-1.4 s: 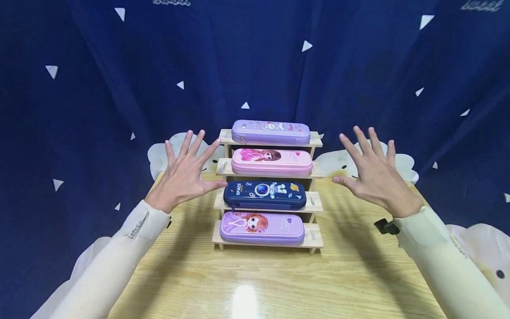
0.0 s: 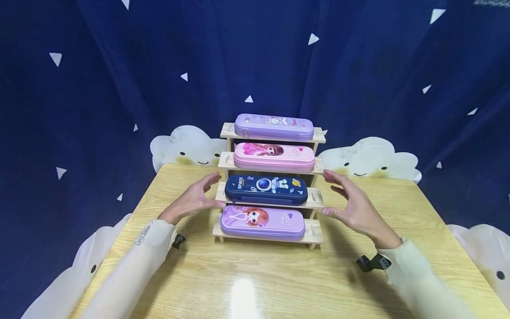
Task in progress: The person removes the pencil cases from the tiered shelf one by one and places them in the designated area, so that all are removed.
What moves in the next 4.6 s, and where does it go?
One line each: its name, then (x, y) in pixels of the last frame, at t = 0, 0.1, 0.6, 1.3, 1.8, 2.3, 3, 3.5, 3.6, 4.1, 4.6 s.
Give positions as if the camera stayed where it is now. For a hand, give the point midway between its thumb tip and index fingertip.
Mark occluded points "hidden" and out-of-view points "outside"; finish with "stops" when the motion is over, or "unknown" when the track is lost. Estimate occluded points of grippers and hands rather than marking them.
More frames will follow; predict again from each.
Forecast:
purple pencil case with red-haired girl: (263, 222) (263, 222) (263, 222) (263, 222) (263, 222) (263, 222) (266, 229) (270, 223) (272, 221) (290, 200) (310, 183)
right hand: (324, 190) (319, 197) (312, 213) (300, 223) (296, 226) (285, 223) (289, 229) (298, 223) (300, 221) (323, 206) (345, 192)

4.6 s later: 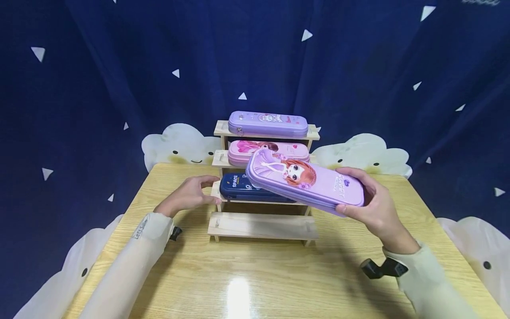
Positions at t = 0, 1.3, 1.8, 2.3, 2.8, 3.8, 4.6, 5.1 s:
purple pencil case with red-haired girl: (305, 180) (359, 170) (344, 188) (340, 195) (336, 199) (336, 203) (339, 199) (339, 199)
right hand: (339, 189) (373, 184) (357, 198) (352, 203) (344, 211) (358, 200) (367, 170) (346, 164)

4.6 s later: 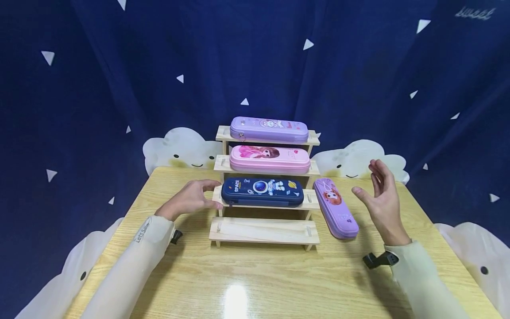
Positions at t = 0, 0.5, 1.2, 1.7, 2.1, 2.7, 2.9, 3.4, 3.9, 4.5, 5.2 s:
navy astronaut pencil case: (262, 190) (262, 190) (262, 190) (262, 190) (263, 190) (262, 191) (261, 192) (258, 194) (261, 194) (266, 188) (294, 160)
right hand: (366, 175) (346, 169) (315, 184) (302, 188) (296, 189) (290, 190) (285, 192) (279, 196) (281, 196) (288, 192) (318, 170)

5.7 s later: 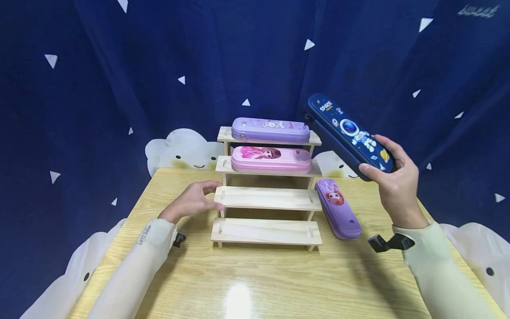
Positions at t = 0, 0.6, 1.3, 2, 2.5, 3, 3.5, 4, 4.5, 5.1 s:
navy astronaut pencil case: (351, 135) (385, 146) (373, 182) (363, 195) (359, 199) (358, 201) (357, 204) (353, 202) stops
right hand: (368, 152) (399, 163) (388, 191) (377, 201) (374, 207) (372, 212) (374, 208) (379, 186) (352, 161) (323, 155)

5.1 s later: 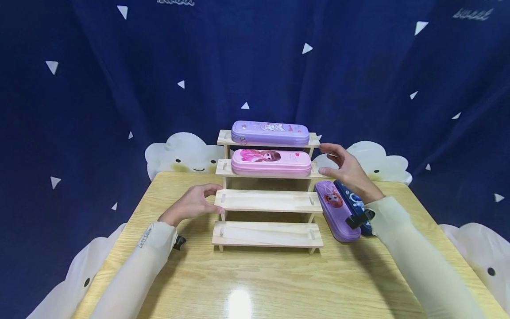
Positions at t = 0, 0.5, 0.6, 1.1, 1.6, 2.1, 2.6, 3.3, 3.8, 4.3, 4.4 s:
pink pencil case with girl picture: (272, 161) (272, 161) (272, 161) (269, 162) (264, 162) (262, 165) (262, 167) (270, 149) (309, 118) (355, 109) (360, 110)
right hand: (322, 157) (307, 159) (305, 160) (299, 161) (288, 163) (284, 167) (284, 169) (298, 154) (336, 132) (379, 127) (384, 127)

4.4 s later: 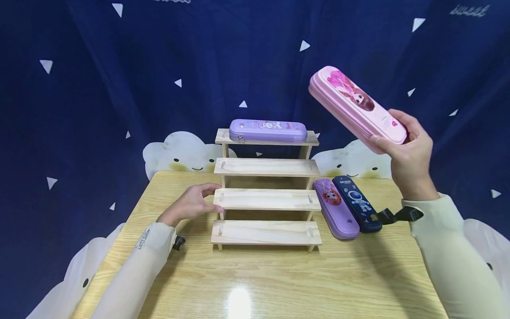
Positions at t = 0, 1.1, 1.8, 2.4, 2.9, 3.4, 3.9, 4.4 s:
pink pencil case with girl picture: (358, 108) (409, 148) (403, 178) (387, 195) (380, 199) (378, 203) (379, 203) (380, 206)
right hand: (381, 125) (425, 163) (417, 188) (405, 203) (396, 211) (391, 213) (392, 212) (398, 189)

